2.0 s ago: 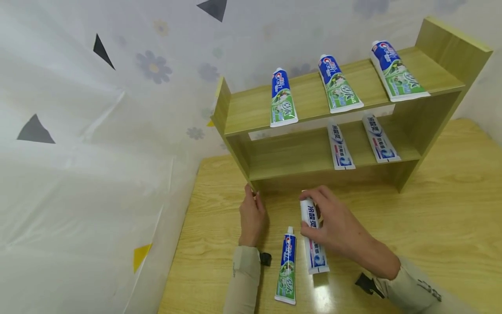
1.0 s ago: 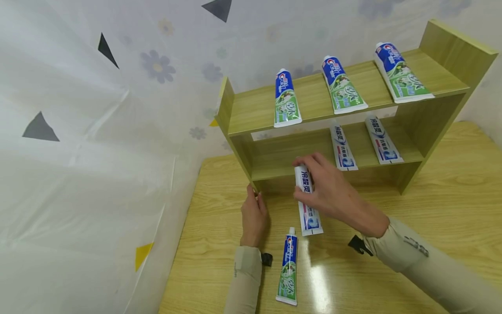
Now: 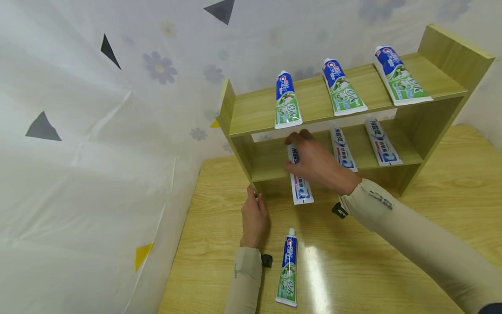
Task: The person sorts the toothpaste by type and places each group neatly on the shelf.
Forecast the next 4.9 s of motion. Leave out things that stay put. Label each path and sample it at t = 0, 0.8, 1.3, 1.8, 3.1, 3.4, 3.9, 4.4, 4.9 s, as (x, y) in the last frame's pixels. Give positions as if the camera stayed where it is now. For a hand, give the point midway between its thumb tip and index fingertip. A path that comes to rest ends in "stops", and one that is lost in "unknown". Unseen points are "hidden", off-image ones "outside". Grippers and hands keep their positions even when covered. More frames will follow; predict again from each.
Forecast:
white toothpaste tube with blue lettering: (299, 174) (296, 165) (294, 159) (290, 158) stops
right hand: (289, 154) (287, 147) (286, 143) (283, 142) (290, 141) (292, 142) (301, 154) (306, 190) (296, 215)

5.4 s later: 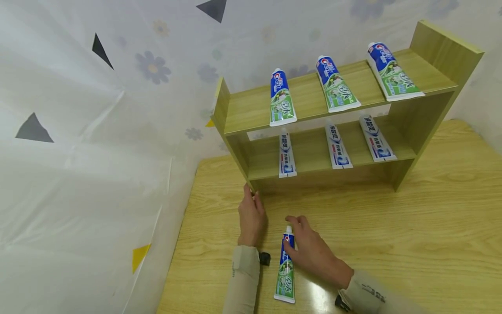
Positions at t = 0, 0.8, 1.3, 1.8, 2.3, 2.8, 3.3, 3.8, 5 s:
blue and green Crest toothpaste tube: (286, 266) (286, 265) (290, 268) (291, 268) (293, 266) (291, 258) (287, 247) (281, 232) (268, 192)
right hand: (287, 230) (282, 242) (282, 246) (283, 246) (283, 243) (280, 234) (275, 223) (270, 210) (255, 169)

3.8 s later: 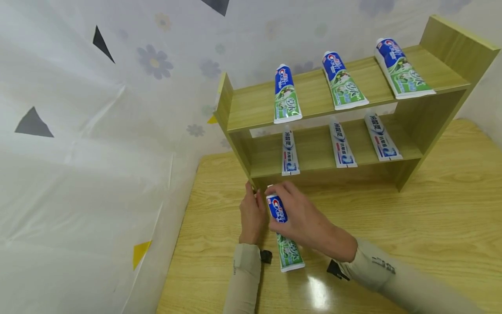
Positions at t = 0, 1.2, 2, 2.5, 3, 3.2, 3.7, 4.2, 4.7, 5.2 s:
blue and green Crest toothpaste tube: (284, 231) (271, 191) (260, 169) (249, 145) (241, 123) (240, 119) (236, 107) stops
right hand: (272, 208) (258, 167) (248, 142) (238, 115) (233, 94) (233, 90) (231, 80) (234, 78) (235, 81) (241, 74)

